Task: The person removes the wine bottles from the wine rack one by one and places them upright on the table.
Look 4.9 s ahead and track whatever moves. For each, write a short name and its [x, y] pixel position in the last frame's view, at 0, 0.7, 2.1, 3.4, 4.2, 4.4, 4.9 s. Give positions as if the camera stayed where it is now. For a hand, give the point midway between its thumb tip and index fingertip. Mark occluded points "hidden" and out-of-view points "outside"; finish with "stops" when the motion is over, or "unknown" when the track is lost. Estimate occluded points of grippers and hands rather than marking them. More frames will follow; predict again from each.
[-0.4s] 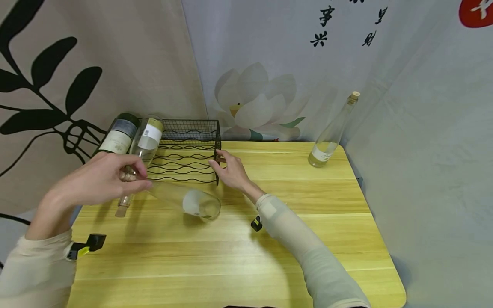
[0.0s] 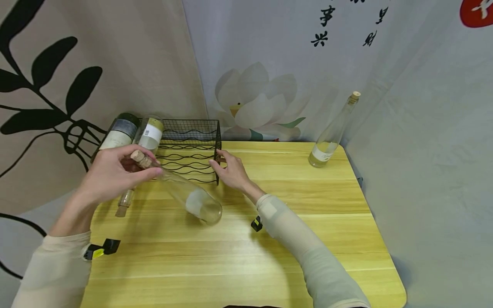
clear corked glass bottle with white label: [187, 194] [196, 193] [206, 192] stops
left hand: [155, 168] [179, 168] [196, 173] [176, 156] [182, 163] stops

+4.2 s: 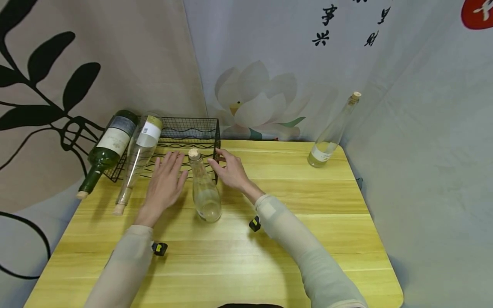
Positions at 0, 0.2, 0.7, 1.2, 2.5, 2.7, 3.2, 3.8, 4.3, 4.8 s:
clear corked glass bottle with white label: [204, 191] [204, 191] [204, 191] [204, 191] [204, 191] [204, 191] [204, 191] [212, 191] [227, 188] [254, 178]
right hand: [208, 153] [208, 153] [208, 153] [212, 154] [194, 173] [193, 175] [192, 175] [201, 174] [219, 169] [250, 160]

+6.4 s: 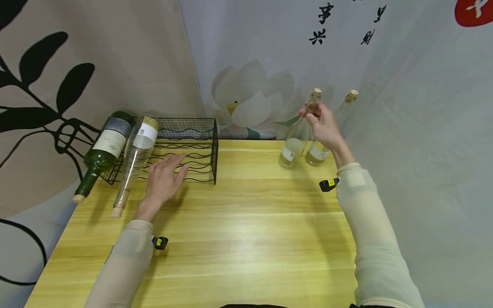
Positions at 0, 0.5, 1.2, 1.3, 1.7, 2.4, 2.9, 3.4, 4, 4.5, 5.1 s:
right hand: [301, 110] [301, 108] [305, 106] [306, 106] [307, 105] [309, 105] [328, 95] [316, 109] [240, 142] [214, 149] [206, 151]

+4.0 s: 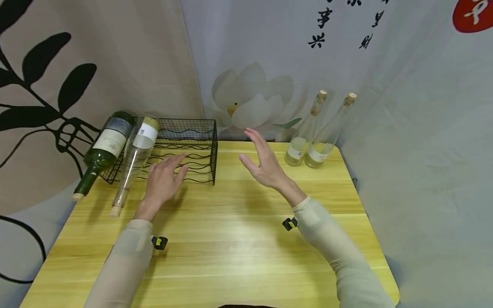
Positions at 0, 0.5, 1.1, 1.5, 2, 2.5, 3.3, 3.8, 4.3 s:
left hand: [182, 160] [181, 160] [181, 160] [182, 160] [174, 156] [134, 154] [121, 170] [120, 188] [121, 193]
right hand: [238, 143] [213, 150] [205, 152] stops

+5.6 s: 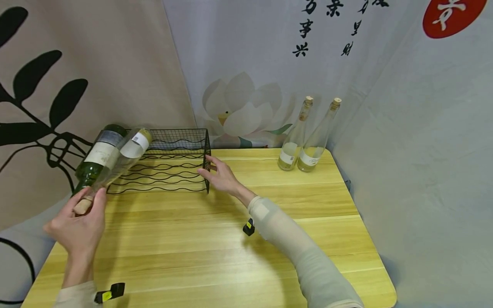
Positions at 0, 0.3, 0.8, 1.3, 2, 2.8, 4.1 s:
clear corked glass bottle with white and yellow label: [119, 164] [115, 161] [109, 154] [100, 152] [93, 156] [134, 177] [197, 207]
left hand: [87, 187] [83, 177] [77, 165] [63, 150] [49, 146] [96, 159] [181, 191]

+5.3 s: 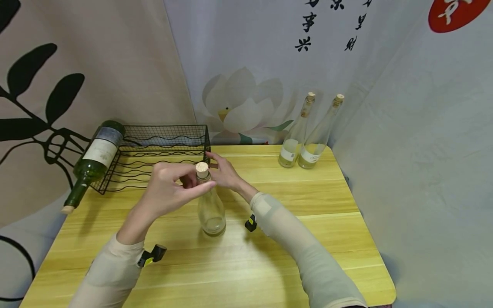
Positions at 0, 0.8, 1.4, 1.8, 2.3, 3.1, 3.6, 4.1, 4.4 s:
left hand: [199, 187] [186, 169] [164, 159] [157, 159] [157, 162] [163, 169] stops

